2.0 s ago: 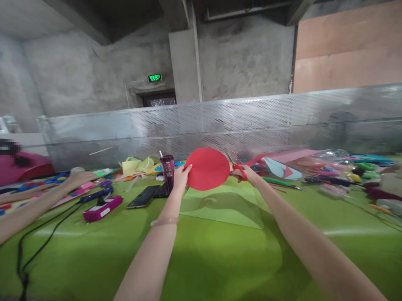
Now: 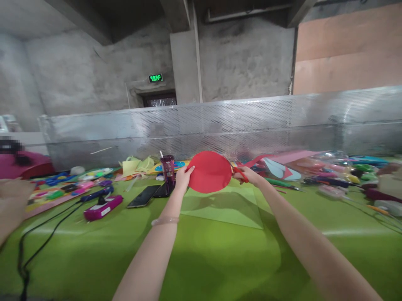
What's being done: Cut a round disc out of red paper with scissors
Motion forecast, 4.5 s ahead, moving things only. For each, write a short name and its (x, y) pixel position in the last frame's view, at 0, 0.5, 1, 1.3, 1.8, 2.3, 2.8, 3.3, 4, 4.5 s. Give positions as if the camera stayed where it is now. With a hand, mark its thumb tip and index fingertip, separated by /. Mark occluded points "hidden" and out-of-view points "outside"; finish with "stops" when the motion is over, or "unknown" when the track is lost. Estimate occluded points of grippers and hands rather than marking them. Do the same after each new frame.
red paper disc: (209, 172) (209, 172) (209, 172) (209, 172) (209, 173) (208, 173) (208, 173) (208, 172) (205, 165) (204, 162)
red-handled scissors: (239, 171) (239, 171) (239, 172) (239, 172) (238, 172) (239, 172) (239, 173) (239, 171) (239, 170) (235, 164)
right hand: (232, 176)/(235, 177) (233, 176)/(233, 177) (235, 177)/(235, 177) (234, 177)/(236, 177) (232, 176)/(236, 178) (232, 177)/(235, 178) (232, 177)/(236, 179) (231, 177)/(235, 178) (232, 174)/(237, 177) (226, 162)/(231, 171)

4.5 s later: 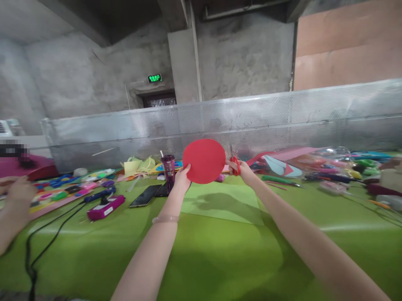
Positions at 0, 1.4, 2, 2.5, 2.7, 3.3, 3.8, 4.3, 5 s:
red paper disc: (204, 161) (214, 181) (208, 185) (204, 185) (205, 173) (214, 163) (212, 171) (214, 167) (208, 162)
red-handled scissors: (234, 162) (237, 159) (241, 160) (242, 163) (240, 163) (241, 159) (241, 160) (242, 158) (234, 167)
left hand: (191, 164)/(190, 162) (202, 178)/(200, 177) (201, 172)/(200, 169) (192, 176)/(190, 174) (192, 165)/(191, 163) (200, 165)/(200, 162) (199, 165)/(198, 162) (200, 166)/(200, 165) (195, 163)/(194, 162)
right hand: (226, 160)/(231, 169) (236, 162)/(234, 158) (238, 162)/(238, 161) (235, 165)/(238, 166) (232, 165)/(235, 167) (231, 160)/(233, 161) (230, 162)/(233, 164) (232, 159)/(235, 161) (229, 170)/(231, 172)

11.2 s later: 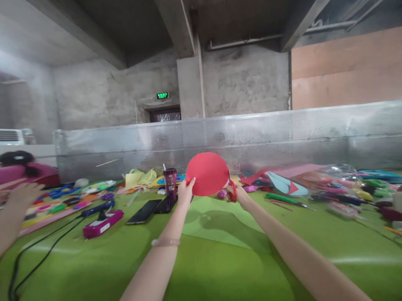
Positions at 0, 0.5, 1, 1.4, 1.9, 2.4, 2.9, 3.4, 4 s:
red paper disc: (207, 174) (207, 174) (204, 173) (205, 175) (217, 184) (222, 203) (218, 185) (207, 181) (208, 181)
red-handled scissors: (232, 186) (232, 186) (232, 185) (232, 185) (246, 178) (241, 181) (243, 178) (236, 181) (234, 186)
left hand: (195, 177)/(194, 177) (194, 178)/(194, 176) (191, 177)/(191, 177) (192, 177)/(191, 176) (204, 183)/(203, 180) (210, 189)/(210, 185) (205, 183)/(205, 182) (193, 178)/(193, 179) (193, 178)/(193, 179)
right hand: (226, 188)/(229, 194) (225, 188)/(228, 193) (226, 186)/(228, 191) (225, 185)/(229, 191) (239, 171)/(239, 180) (234, 188)/(235, 189) (232, 179)/(234, 182) (233, 186)/(236, 189) (231, 191)/(236, 194)

